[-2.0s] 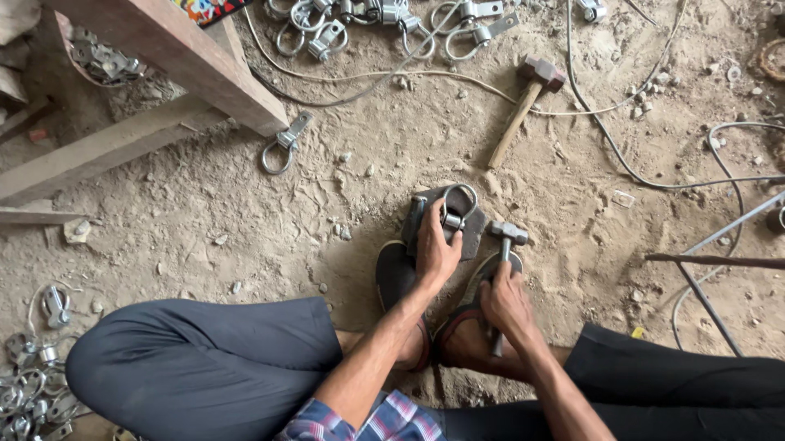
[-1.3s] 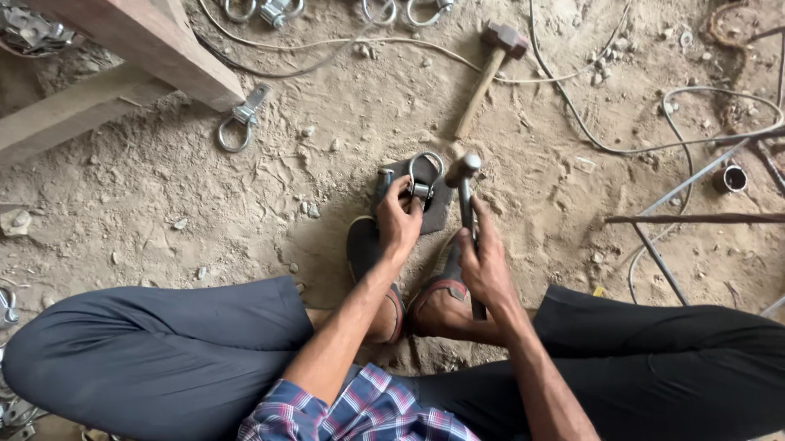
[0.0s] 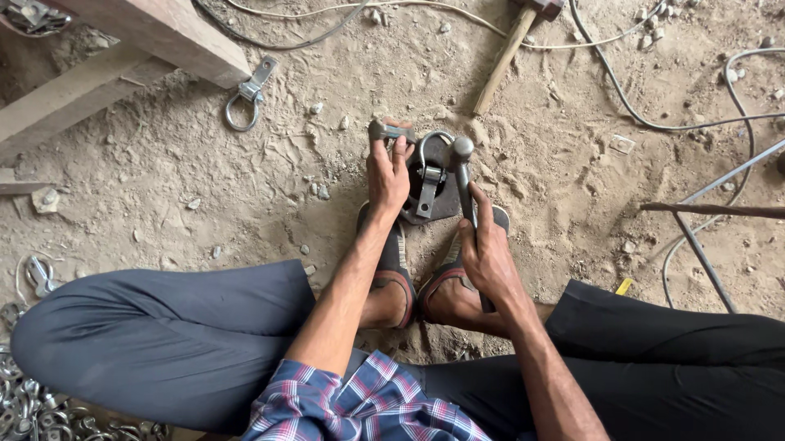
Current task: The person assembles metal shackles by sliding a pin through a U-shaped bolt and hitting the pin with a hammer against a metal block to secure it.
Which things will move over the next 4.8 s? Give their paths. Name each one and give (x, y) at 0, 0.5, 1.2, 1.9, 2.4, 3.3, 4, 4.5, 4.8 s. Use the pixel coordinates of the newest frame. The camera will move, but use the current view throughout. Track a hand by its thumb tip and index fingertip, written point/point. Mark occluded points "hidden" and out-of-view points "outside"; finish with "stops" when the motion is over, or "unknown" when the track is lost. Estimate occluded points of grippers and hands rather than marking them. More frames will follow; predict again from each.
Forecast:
small all-metal hammer: (465, 186) (460, 185) (463, 189) (478, 188) (476, 156) (460, 180) (456, 178) (486, 174) (450, 164)
thick steel bolt punch: (391, 131) (397, 128) (404, 129) (421, 128) (423, 131) (393, 133) (407, 135) (419, 142) (416, 144)
left hand: (398, 137)/(397, 122) (403, 133)/(403, 123) (415, 137)/(411, 123) (424, 132)/(424, 114) (426, 141)/(425, 119) (399, 137)/(400, 125) (417, 143)/(414, 129) stops
right hand: (466, 219)/(473, 182) (461, 219)/(469, 181) (464, 218)/(466, 200) (479, 213)/(476, 213) (477, 202)/(487, 180) (463, 216)/(467, 211) (458, 211)/(464, 208) (477, 215)/(484, 203) (457, 205)/(465, 202)

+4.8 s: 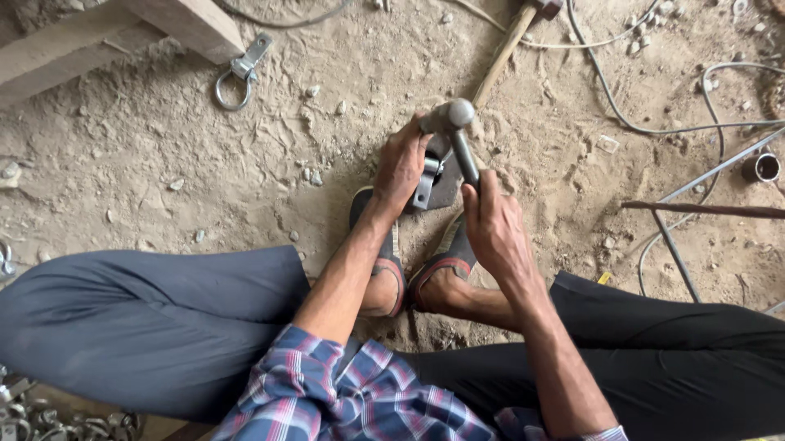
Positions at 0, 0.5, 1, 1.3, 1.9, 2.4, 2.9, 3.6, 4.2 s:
small all-metal hammer: (462, 149) (470, 167) (470, 167) (470, 167) (479, 157) (466, 149) (472, 168) (470, 166) (464, 147)
thick steel bolt punch: (426, 127) (398, 119) (399, 118) (404, 118) (425, 125) (422, 123) (401, 120) (418, 119) hidden
left hand: (426, 130)/(426, 112) (404, 124)/(401, 110) (409, 123)/(407, 111) (413, 123)/(413, 112) (426, 127)/(421, 111) (424, 128)/(422, 112) (411, 127)/(407, 112) (425, 125)/(421, 113) (428, 130)/(423, 116)
right hand: (468, 192)/(475, 190) (473, 204)/(479, 199) (472, 204)/(479, 201) (472, 204)/(479, 201) (482, 197)/(484, 199) (471, 194)/(479, 187) (474, 204)/(480, 205) (472, 203)/(477, 205) (468, 181)/(477, 180)

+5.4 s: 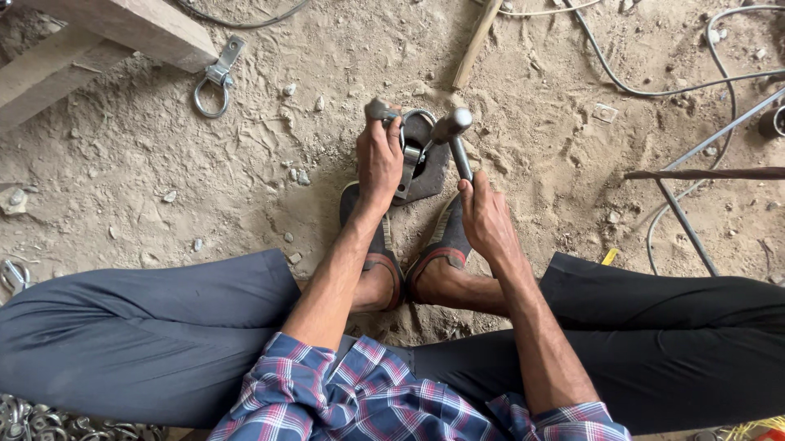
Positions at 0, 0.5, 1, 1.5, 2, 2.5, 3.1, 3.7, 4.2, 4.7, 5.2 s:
thick steel bolt punch: (383, 113) (403, 123) (385, 118) (372, 121) (378, 122) (400, 124) (386, 124) (369, 125) (368, 130) (373, 125) (400, 130)
left hand: (397, 119)/(392, 107) (405, 128)/(397, 115) (394, 123)/(390, 111) (381, 125)/(376, 110) (393, 126)/(389, 117) (402, 130)/(397, 116) (392, 125)/(386, 112) (377, 129)/(369, 115) (374, 132)/(369, 119) (386, 130)/(380, 120) (403, 132)/(398, 123)
right hand: (464, 189)/(470, 190) (465, 189)/(476, 156) (460, 190)/(470, 180) (460, 190)/(467, 190) (460, 192)/(469, 194) (464, 195)/(472, 171) (454, 195)/(466, 184) (457, 196)/(464, 193) stops

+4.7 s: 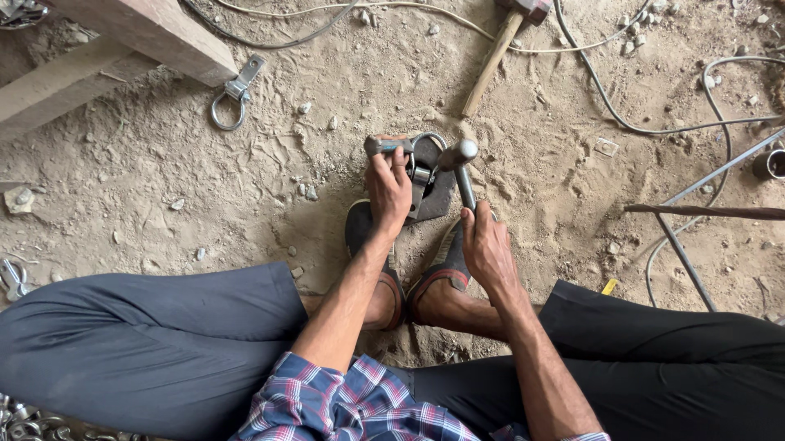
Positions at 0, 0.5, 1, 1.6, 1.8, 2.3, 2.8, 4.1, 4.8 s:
small all-metal hammer: (464, 183) (472, 180) (455, 168) (455, 186) (456, 184) (455, 185) (460, 181) (462, 184) (462, 188)
thick steel bolt punch: (386, 146) (412, 151) (407, 145) (384, 149) (386, 149) (389, 147) (414, 151) (382, 155) (403, 156)
left hand: (400, 151)/(394, 140) (415, 154)/(410, 145) (409, 148)/(404, 141) (393, 152)/(384, 140) (398, 152)/(393, 141) (404, 152)/(401, 142) (414, 156)/(408, 141) (390, 157)/(385, 144) (411, 163)/(406, 156)
right hand: (466, 218)/(472, 217) (471, 216)/(476, 218) (459, 207)/(470, 196) (460, 221)/(470, 224) (459, 220)/(468, 221) (459, 221)/(469, 222) (463, 219)/(470, 212) stops

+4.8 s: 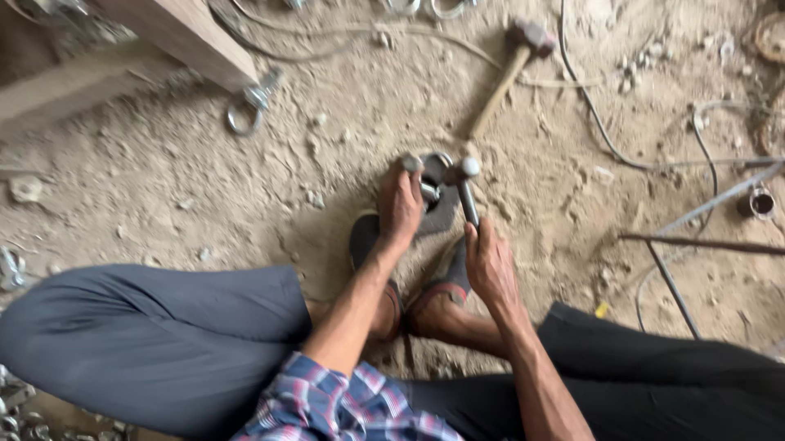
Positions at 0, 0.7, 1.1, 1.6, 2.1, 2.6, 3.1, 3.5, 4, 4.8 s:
small all-metal hammer: (467, 198) (456, 190) (467, 210) (454, 211) (455, 210) (459, 210) (476, 199) (476, 198) (500, 196) (471, 194)
thick steel bolt punch: (412, 165) (417, 159) (399, 153) (400, 150) (406, 151) (413, 156) (417, 155) (422, 152) (433, 159) (401, 153)
left hand: (419, 172)/(414, 165) (419, 166)/(416, 152) (412, 160)/(403, 145) (407, 157)/(403, 143) (413, 156)/(414, 145) (424, 160)/(426, 151) (428, 159)/(430, 151) (429, 158)/(427, 146) (434, 161)/(427, 144) (409, 155)/(403, 141)
right hand: (466, 232)/(478, 220) (461, 229)/(469, 222) (467, 242)/(479, 240) (460, 242)/(465, 246) (462, 240)/(467, 248) (464, 239)/(468, 250) (480, 231)/(485, 240) (479, 232)/(483, 239) (487, 224)/(506, 204) (469, 225)/(474, 231)

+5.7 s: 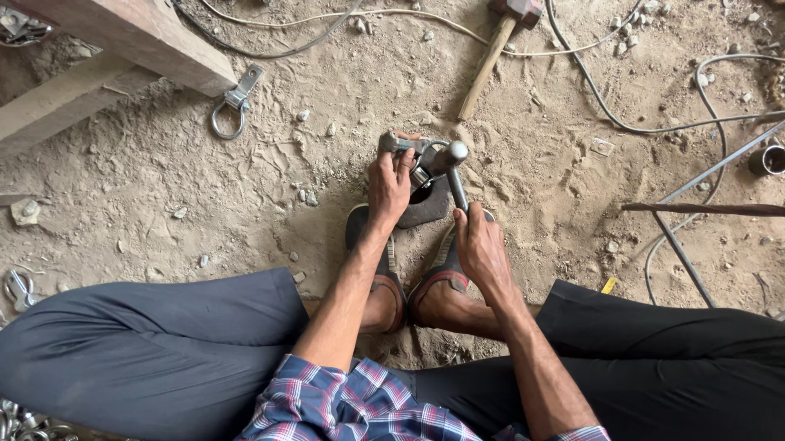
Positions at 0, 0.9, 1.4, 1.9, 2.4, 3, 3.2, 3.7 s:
small all-metal hammer: (455, 183) (455, 184) (477, 173) (473, 163) (467, 175) (468, 172) (466, 170) (472, 174)
thick steel bolt punch: (400, 145) (405, 143) (417, 150) (425, 148) (387, 138) (396, 141) (397, 140) (420, 151)
left hand: (409, 148)/(410, 140) (416, 150)/(415, 138) (421, 149)/(418, 138) (423, 158)/(430, 149) (399, 142)/(393, 130) (406, 146)/(404, 136) (413, 146)/(410, 135) (426, 152)/(415, 140)
right hand: (457, 216)/(465, 223) (456, 216)/(465, 222) (477, 212)/(482, 208) (476, 205)/(477, 206) (471, 207)/(476, 210) (471, 205)/(476, 211) (471, 205)/(478, 210) (469, 206)/(482, 204)

